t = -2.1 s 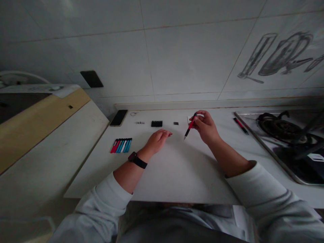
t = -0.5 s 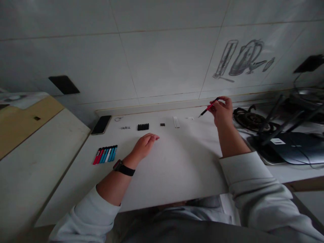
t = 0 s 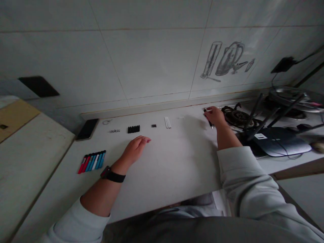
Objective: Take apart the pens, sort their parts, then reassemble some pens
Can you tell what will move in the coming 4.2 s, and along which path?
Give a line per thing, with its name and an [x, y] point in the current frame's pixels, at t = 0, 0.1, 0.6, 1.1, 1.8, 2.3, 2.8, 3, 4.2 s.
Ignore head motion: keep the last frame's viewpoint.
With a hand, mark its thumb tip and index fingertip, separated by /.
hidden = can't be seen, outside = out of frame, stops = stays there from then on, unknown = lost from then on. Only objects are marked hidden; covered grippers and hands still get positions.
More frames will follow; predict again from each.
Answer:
red and black pen: [207, 112] [204, 114] [201, 117] [205, 116] [205, 117] [205, 117] [203, 118] [206, 120] [206, 120]
left hand: [146, 139]/[151, 141] [147, 139]/[151, 142] [147, 139]/[151, 142] [147, 139]/[151, 142] [148, 140]/[151, 143] [148, 140]/[151, 143] [148, 140]/[151, 143] [149, 141]/[152, 142] [103, 158]/[100, 161]
right hand: [206, 113]/[207, 110] [204, 115]/[205, 114] [202, 118]/[204, 118] [207, 118]/[209, 118] [208, 118]/[211, 118] [207, 118]/[211, 119] [206, 116]/[210, 118] [205, 113]/[206, 113] [164, 141]/[164, 143]

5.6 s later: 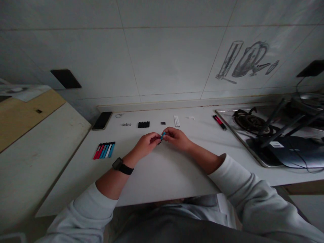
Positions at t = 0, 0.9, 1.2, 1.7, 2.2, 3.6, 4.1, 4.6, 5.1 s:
right hand: [163, 137]/[163, 136] [165, 132]/[165, 131] [167, 132]/[166, 130] [171, 126]/[171, 128] [164, 134]/[165, 134] [201, 113]/[200, 113] [171, 131]/[169, 131] [170, 132]/[169, 133] [164, 139]/[162, 136]

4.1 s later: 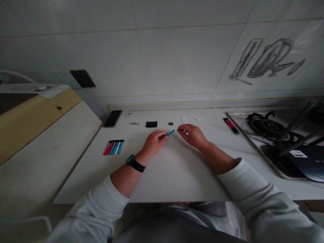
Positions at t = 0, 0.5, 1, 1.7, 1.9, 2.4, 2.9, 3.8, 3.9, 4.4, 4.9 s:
blue pen barrel: [170, 133] [171, 135] [170, 137] [178, 139] [181, 142] [181, 143] [182, 144] [182, 144] [182, 144] [182, 144] hidden
black pen grip section: [156, 124] [156, 124] [156, 124] [156, 124] [156, 124] [156, 124] [156, 124] [155, 124] [155, 124] [173, 130] [172, 134]
left hand: [167, 137]/[169, 136] [168, 138]/[170, 137] [170, 140]/[171, 138] [168, 136]/[170, 135] [160, 131]/[162, 129] [139, 129]/[139, 123] [139, 129]/[140, 129] [144, 123]/[143, 123] [145, 122]/[144, 123] [166, 135]/[164, 133] [164, 135]/[164, 133]
right hand: [179, 132]/[177, 132] [178, 133]/[176, 134] [172, 140]/[170, 137] [178, 141]/[177, 140] [183, 144]/[180, 143] [178, 142]/[178, 139] [169, 132]/[167, 130] [158, 126]/[158, 126] [158, 124]/[157, 124] [173, 131]/[170, 130] [174, 136]/[171, 134]

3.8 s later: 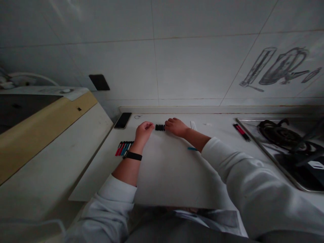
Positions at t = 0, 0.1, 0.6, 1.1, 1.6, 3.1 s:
black pen grip section: [165, 127] [165, 127] [184, 134] [182, 138] stops
left hand: [154, 126]/[153, 126] [155, 125]/[154, 126] [176, 139]/[174, 137] [175, 139]/[174, 136] [175, 138]/[174, 138] [175, 138]/[174, 139]
right hand: [168, 129]/[167, 130] [168, 128]/[167, 127] [184, 135]/[181, 134] [184, 140]/[181, 138] [184, 140]/[182, 138] [184, 141]/[182, 136]

